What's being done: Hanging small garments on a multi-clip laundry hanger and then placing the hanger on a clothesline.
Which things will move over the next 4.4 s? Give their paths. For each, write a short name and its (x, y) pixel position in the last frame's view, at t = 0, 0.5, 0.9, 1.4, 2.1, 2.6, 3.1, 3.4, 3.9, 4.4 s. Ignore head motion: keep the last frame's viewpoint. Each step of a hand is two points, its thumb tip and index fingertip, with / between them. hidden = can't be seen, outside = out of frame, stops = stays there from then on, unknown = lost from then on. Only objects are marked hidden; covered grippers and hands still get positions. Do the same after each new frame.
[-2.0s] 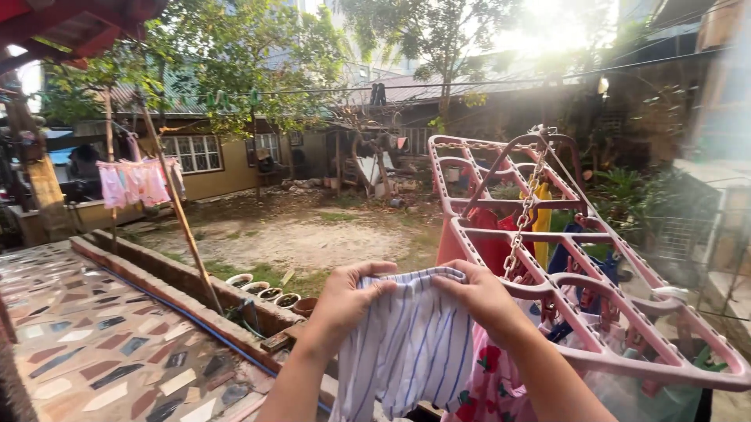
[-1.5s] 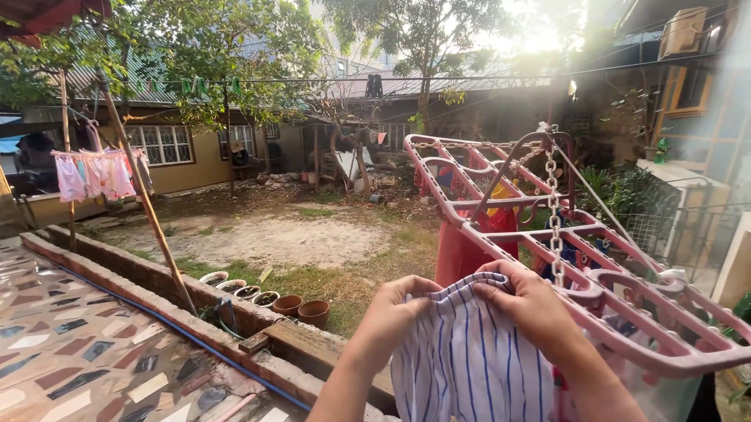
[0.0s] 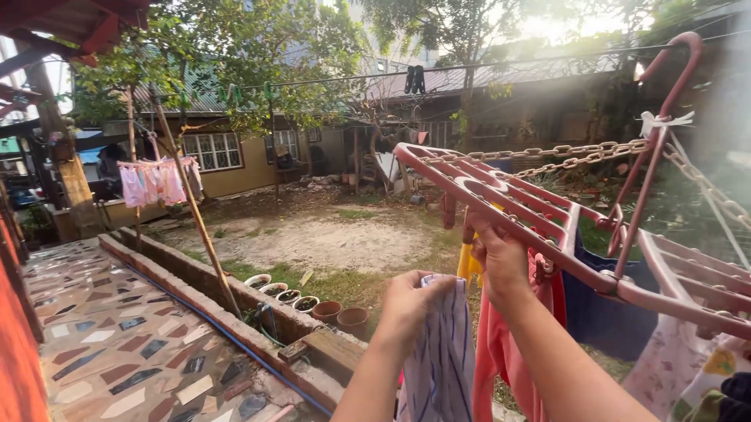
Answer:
pink multi-clip laundry hanger: (598, 240) (574, 238) (584, 239) (569, 242) (575, 251) (561, 237) (589, 255) (580, 251) (578, 255) (597, 255)
white shorts with blue stripes: (440, 352) (443, 328) (464, 324) (489, 346) (522, 357) (431, 341) (484, 358) (495, 365) (493, 364) (518, 369)
left hand: (453, 278)/(444, 284) (454, 262)/(454, 260) (454, 260)/(455, 260) (495, 282)/(491, 269) (465, 308)/(479, 327) (425, 302)/(425, 290) (470, 269)/(468, 249) (492, 253)/(487, 246) (480, 272)/(483, 251) (499, 287)/(493, 271)
right hand: (473, 217)/(477, 217) (483, 237)/(478, 229) (504, 246)/(504, 235) (530, 276)/(523, 270) (459, 277)/(487, 258) (454, 228)/(448, 218) (495, 250)/(496, 260) (490, 243)/(490, 252) (497, 236)/(493, 237) (542, 265)/(530, 260)

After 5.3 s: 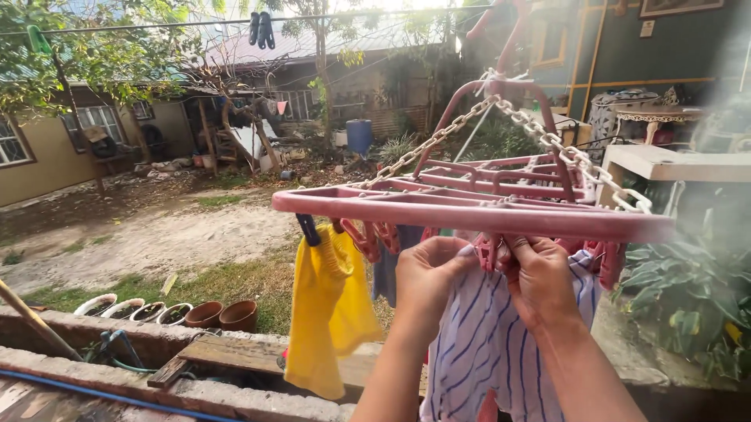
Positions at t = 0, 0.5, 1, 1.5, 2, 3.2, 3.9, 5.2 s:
pink multi-clip laundry hanger: (493, 188) (480, 202) (636, 117) stops
white shorts with blue stripes: (493, 340) (497, 352) (512, 315) (633, 334) (632, 260) hidden hidden (618, 247)
white shorts with colorful print: hidden hidden hidden hidden hidden outside outside (662, 381)
left hand: (480, 254)/(472, 246) (479, 243)/(475, 235) (511, 311)/(492, 291) (643, 336)/(625, 327) (669, 331)/(645, 308) outside outside (588, 364)/(551, 372)
right hand: (505, 226)/(501, 236) (508, 234)/(507, 237) (526, 296)/(528, 261) (636, 344)/(649, 279) (654, 314)/(643, 277) outside outside (693, 313)/(674, 307)

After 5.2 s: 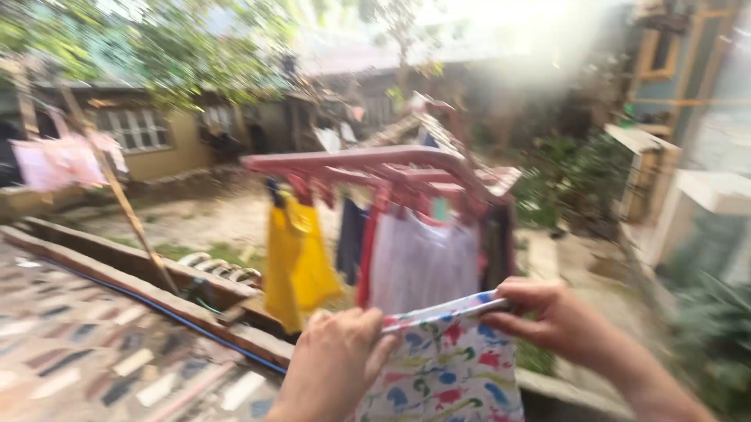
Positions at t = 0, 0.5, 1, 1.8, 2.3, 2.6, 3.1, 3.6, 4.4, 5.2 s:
pink multi-clip laundry hanger: (405, 170) (405, 170) (405, 170) (448, 191) (426, 183) (423, 184) (424, 188) (396, 188) (373, 177) (375, 178)
white shorts with colorful print: (446, 363) (313, 359) (254, 355) (311, 306) (341, 286) (359, 278) (367, 289) (359, 304) (322, 273) (351, 280)
left hand: (397, 341)/(374, 340) (289, 347)/(270, 344) (257, 294)/(257, 300) (308, 243)/(301, 257) (337, 230)/(336, 234) (346, 220)/(345, 222) (357, 223)/(353, 224) (357, 294)/(353, 285) (320, 225)/(321, 221) (349, 217)/(351, 222)
right hand: (487, 325)/(484, 321) (302, 315)/(299, 297) (255, 299)/(251, 287) (369, 199)/(366, 199) (363, 200)/(355, 197) (366, 199)/(360, 201) (374, 214)/(371, 210) (356, 220)/(352, 215) (337, 192)/(340, 187) (359, 210)/(357, 208)

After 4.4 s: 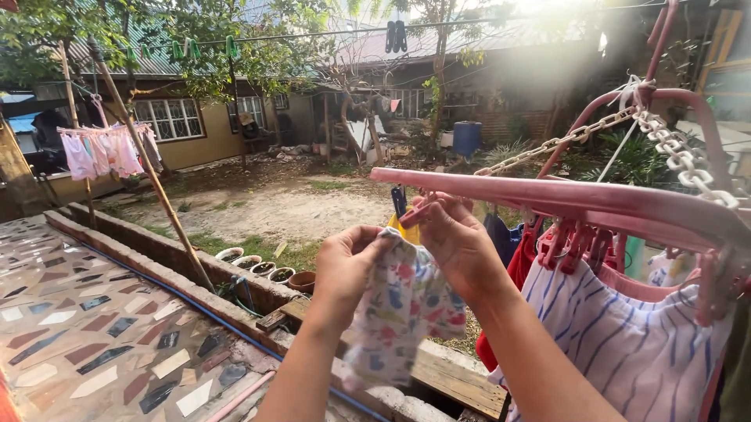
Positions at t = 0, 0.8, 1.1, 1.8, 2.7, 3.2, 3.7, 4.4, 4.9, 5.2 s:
pink multi-clip laundry hanger: (610, 205) (622, 211) (620, 210) (630, 229) hidden hidden (564, 213) (566, 231) (545, 215) (511, 215)
white shorts with colorful print: (401, 311) (452, 332) (510, 361) hidden hidden hidden hidden hidden hidden hidden
left hand: (399, 244)/(399, 238) (449, 240)/(447, 244) (359, 226)/(375, 237) (661, 399)/(660, 305) (469, 304)/(486, 305) (391, 300)/(386, 276) (398, 267)/(355, 225) (568, 319)/(585, 296) (391, 245)/(397, 232) (307, 223)/(288, 196)
right hand: (428, 201)/(430, 193) (461, 229)/(459, 226) (499, 282)/(494, 263) (718, 328)/outside unknown

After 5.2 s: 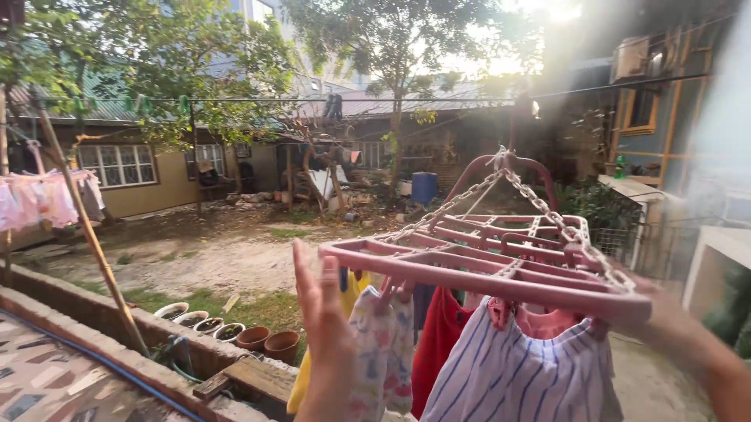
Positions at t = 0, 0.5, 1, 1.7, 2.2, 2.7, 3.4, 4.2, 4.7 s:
pink multi-clip laundry hanger: (493, 252) (481, 245) (436, 252) (365, 231) (391, 244) (367, 270) (375, 252) (215, 313) (138, 324)
left hand: (329, 262)/(303, 240) (435, 299)/(389, 280) (369, 292)/(322, 290) (298, 292)/(254, 277) (289, 211)/(274, 178) (399, 59)/outside (445, 78)/(463, 55) (271, 321)/(232, 348) (117, 402)/(81, 381)
right hand: (587, 294)/(580, 252) (493, 288)/(491, 281) (422, 286)/(420, 281) (372, 288)/(358, 273) (360, 176)/(391, 144) (343, 172)/(352, 157) (312, 146)/(307, 147) (230, 202)/(224, 212) (154, 238)/(155, 236)

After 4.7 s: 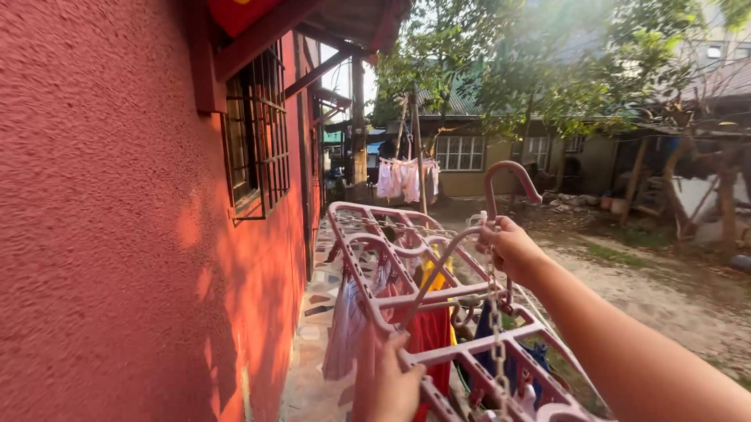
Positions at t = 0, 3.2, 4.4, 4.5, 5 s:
pink multi-clip laundry hanger: (452, 305) (419, 205) (445, 183) (444, 179) (447, 178)
left hand: (423, 367)/(406, 332) (349, 194)/(343, 182) (429, 130)/(435, 125) (435, 129)/(442, 123) (459, 129)/(463, 120)
right hand: (482, 228)/(482, 226) (424, 171)/(424, 169) (451, 163)/(453, 160) stops

